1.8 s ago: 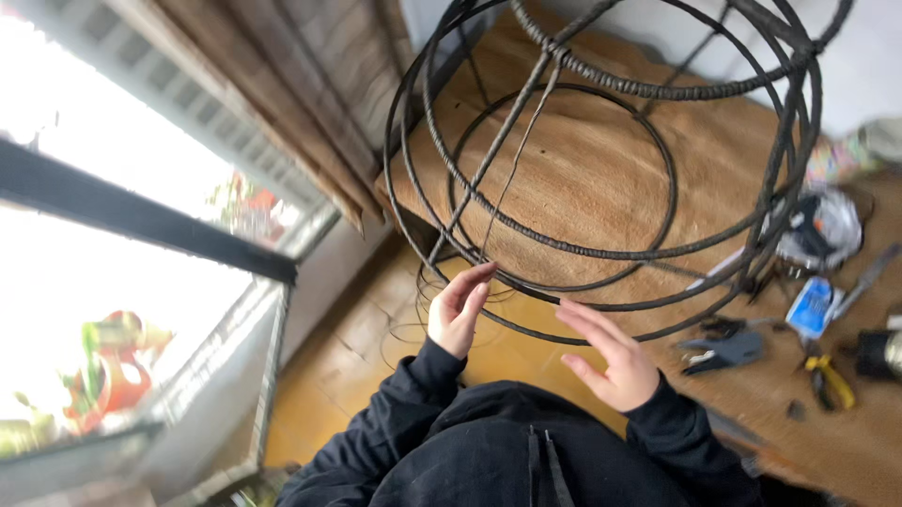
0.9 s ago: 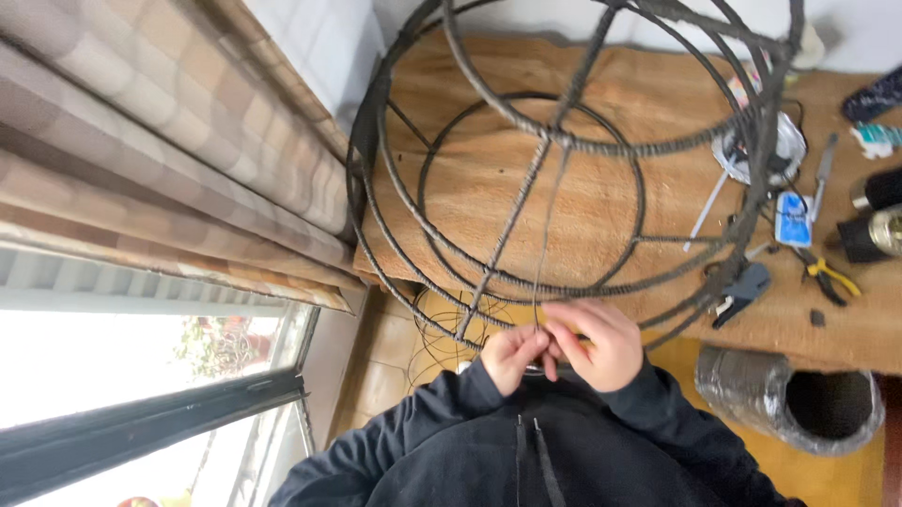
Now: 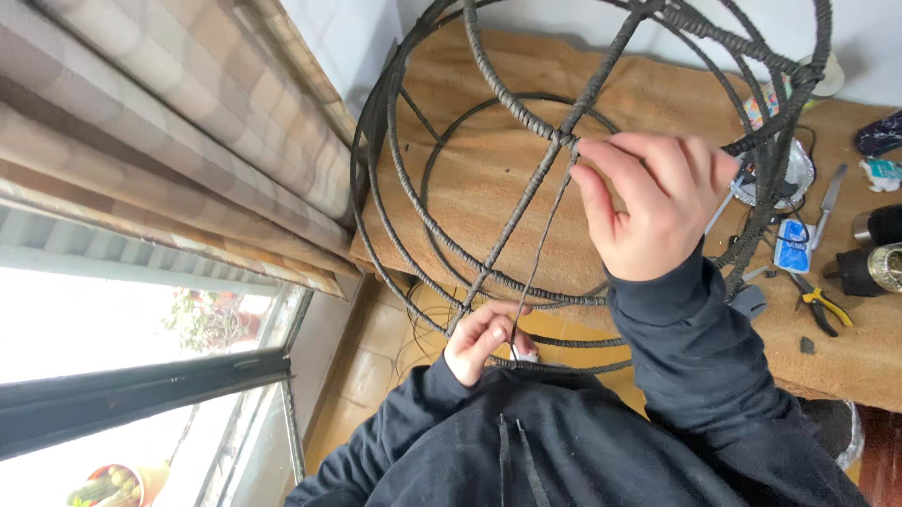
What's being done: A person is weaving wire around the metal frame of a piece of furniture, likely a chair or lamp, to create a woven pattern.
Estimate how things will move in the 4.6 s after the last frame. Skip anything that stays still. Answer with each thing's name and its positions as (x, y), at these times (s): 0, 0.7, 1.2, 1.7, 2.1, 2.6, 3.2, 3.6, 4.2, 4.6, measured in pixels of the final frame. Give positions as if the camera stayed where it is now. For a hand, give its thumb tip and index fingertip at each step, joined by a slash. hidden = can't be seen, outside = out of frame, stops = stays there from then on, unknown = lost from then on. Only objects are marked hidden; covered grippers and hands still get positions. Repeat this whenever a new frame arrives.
long thin dark weaving cord: (517, 313) (507, 296) (493, 298) (484, 298) (483, 308) (480, 336) (491, 349) (519, 366) (521, 359) (531, 362)
left hand: (505, 338)/(530, 317) (502, 314)/(510, 312) (505, 329)/(498, 314) (496, 297)/(524, 303) (483, 310)/(490, 316) (473, 348)/(481, 340) (510, 368)/(509, 362) (492, 419)/(490, 421) (484, 416)/(477, 417) (494, 418)/(488, 420)
right hand: (572, 174)/(581, 153) (576, 188)/(581, 154) (492, 311)/(493, 302) (486, 287)/(485, 266) (516, 326)/(515, 310) (524, 389)/(516, 387) (486, 383)/(494, 392) (540, 360)/(521, 371) (523, 360)/(512, 358) (550, 363)/(531, 365)

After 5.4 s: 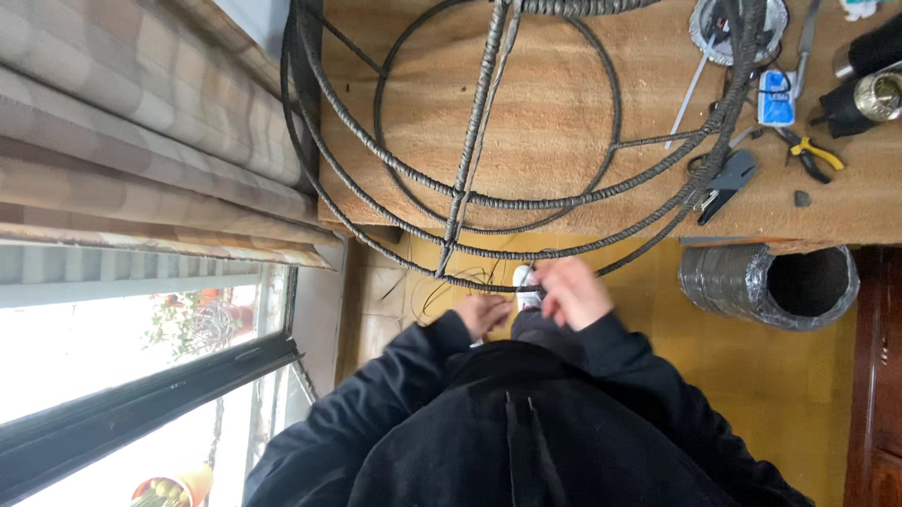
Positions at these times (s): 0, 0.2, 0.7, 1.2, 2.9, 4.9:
long thin dark weaving cord: (514, 293) (509, 294) (512, 295) (569, 281) (527, 280) (534, 303)
left hand: (522, 311)/(511, 331) (499, 317)/(484, 331) (523, 330)/(530, 309) (557, 284)/(533, 219) (517, 287)/(535, 291) (522, 329)/(522, 326)
right hand: (549, 283)/(545, 276) (644, 258)/(647, 239) (581, 262)/(568, 278) (600, 233)/(594, 252) (492, 365)/(501, 363) (557, 291)/(533, 292)

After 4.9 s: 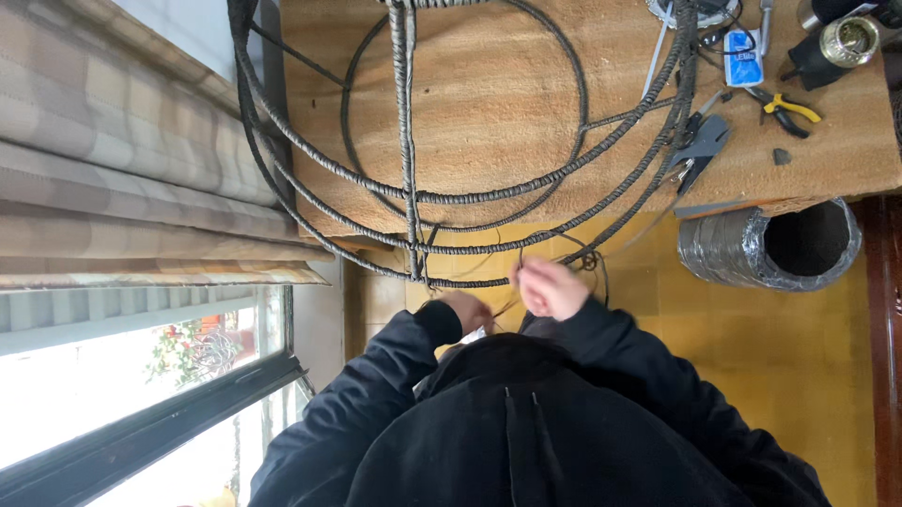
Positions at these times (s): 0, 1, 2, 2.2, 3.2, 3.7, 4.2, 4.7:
long thin dark weaving cord: (510, 296) (524, 271) (525, 244) (521, 247) (522, 287) (523, 308) (522, 306) (492, 307)
left hand: (504, 323)/(505, 320) (516, 305)/(512, 313) (516, 324)/(506, 328) (517, 329)/(512, 321) (521, 347)/(500, 340) (519, 331)/(514, 299) (501, 318)/(493, 317) (495, 330)/(525, 286)
right hand: (526, 281)/(504, 285) (558, 224)/(577, 222) (548, 234)/(568, 219) (554, 230)/(554, 220) (549, 280)/(553, 259) (536, 349)/(542, 350) (570, 277)/(587, 264) (515, 353)/(522, 343)

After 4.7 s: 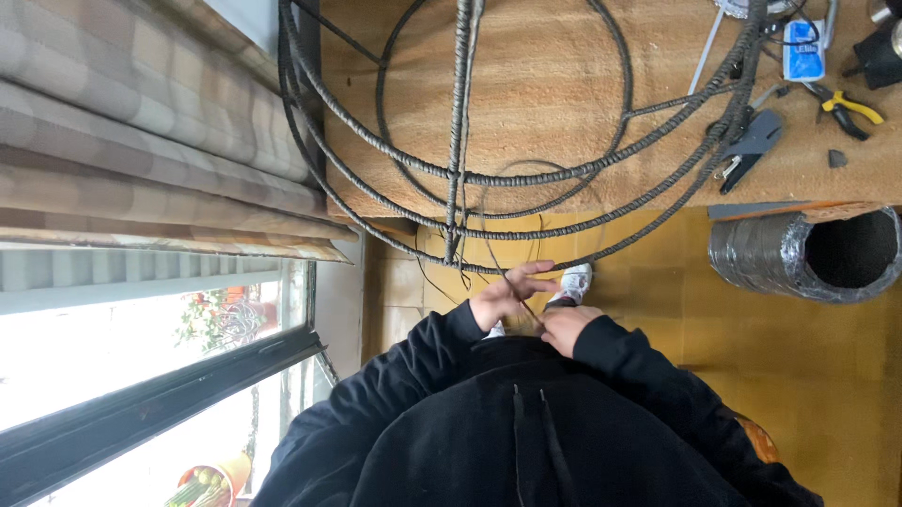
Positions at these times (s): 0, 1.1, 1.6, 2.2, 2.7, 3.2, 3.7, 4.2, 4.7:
black wrapped metal ring frame: (514, 99) (514, 99) (514, 99) (514, 99) (507, 97) (528, 24) outside outside outside
long thin dark weaving cord: (519, 296) (454, 245) (449, 254) (452, 266) (462, 269) (482, 253) (507, 252) (544, 282) (535, 187)
left hand: (522, 318)/(556, 276) (469, 256)/(475, 273) (461, 271)/(471, 274) (461, 271)/(469, 280) (467, 271)/(474, 291) (483, 266)/(493, 296) (514, 265)/(527, 283) (553, 304)/(574, 308) (552, 202)/(569, 190)
right hand: (539, 344)/(546, 335) (459, 173)/(472, 171) (464, 180)/(478, 181) (468, 243)/(466, 234) (512, 271)/(508, 263) (589, 116)/(622, 96) (590, 75)/(630, 50) outside (601, 184)/(595, 164)

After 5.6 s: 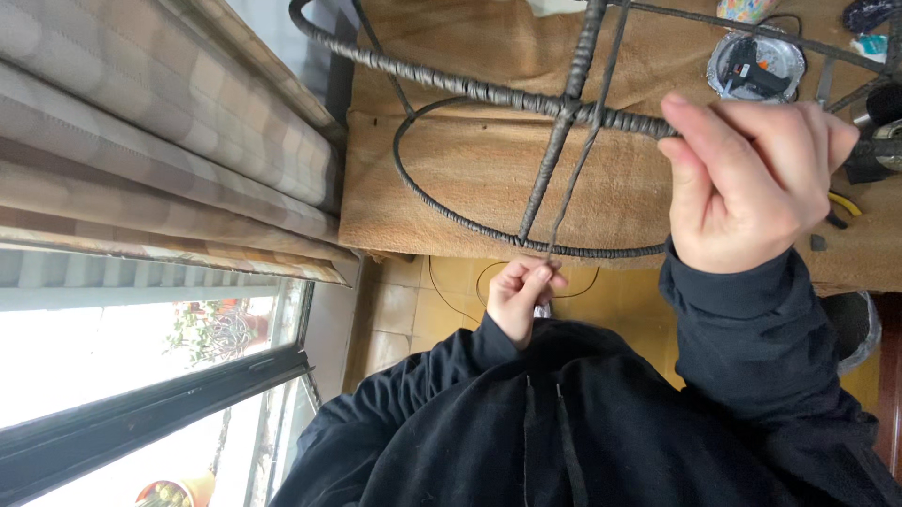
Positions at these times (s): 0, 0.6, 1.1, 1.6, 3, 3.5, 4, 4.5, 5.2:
black wrapped metal ring frame: (585, 99) (584, 87) (591, 64) (595, 64) (587, 84) (589, 96) (590, 116) (580, 108) (581, 122)
long thin dark weaving cord: (548, 261) (537, 245) (538, 233) (544, 219) (538, 249) (541, 247) (547, 282) (523, 272) (539, 281)
left hand: (547, 273)/(551, 277) (539, 252)/(546, 280) (541, 233)/(548, 238) (567, 167)/(566, 153) (521, 295)/(535, 292) (537, 246)/(538, 271) (539, 251)/(549, 254) (521, 240)/(541, 239) (526, 255)/(537, 259)
right hand: (673, 142)/(668, 110) (656, 190)/(651, 166) (533, 243)/(542, 224) (531, 245)/(545, 233) (556, 269)/(558, 266) (534, 266)/(555, 267) (563, 350)/(553, 341) (573, 382)/(555, 377) (548, 324)/(568, 328)

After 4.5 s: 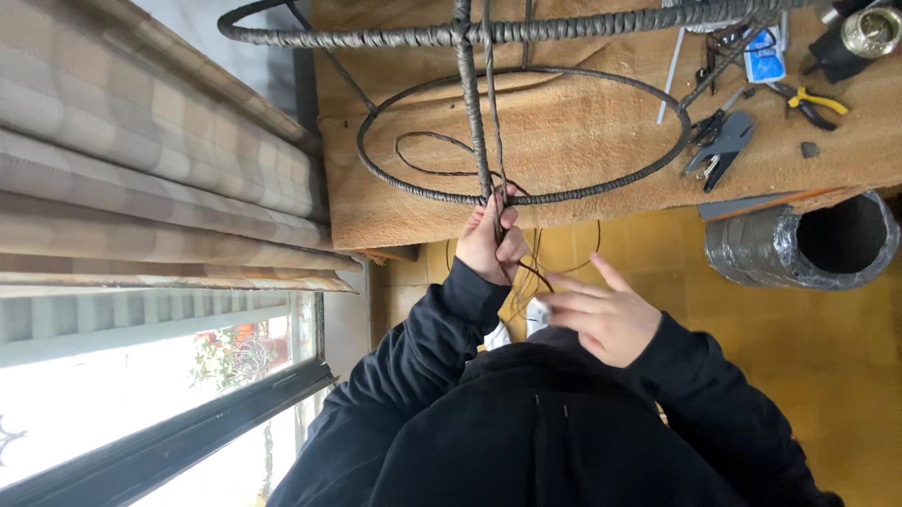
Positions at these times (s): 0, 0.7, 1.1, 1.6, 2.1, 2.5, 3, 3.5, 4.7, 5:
black wrapped metal ring frame: (521, 56) (527, 71) (535, 70) (533, 66) (544, 65) (538, 79) (546, 80) (540, 59) stops
long thin dark weaving cord: (503, 232) (522, 238) (523, 229) (530, 239) (541, 225) (538, 241) (542, 237) (533, 231) stops
left hand: (495, 201)/(515, 196) (505, 216)/(517, 218) (510, 217)/(520, 211) (515, 216)/(532, 212) (528, 215)/(534, 227) (525, 221)/(538, 217) (530, 221)/(539, 225) (519, 211)/(536, 200) (516, 216)/(525, 200) (517, 217)/(526, 212)
right hand: (572, 328)/(554, 326) (537, 276)/(557, 276) (565, 281)/(574, 264) (555, 302)/(557, 297) (535, 251)/(557, 248) (603, 287)/(609, 276) (556, 278)/(560, 266) (563, 276)/(573, 247) (603, 311)/(574, 234) (548, 268)/(533, 252)

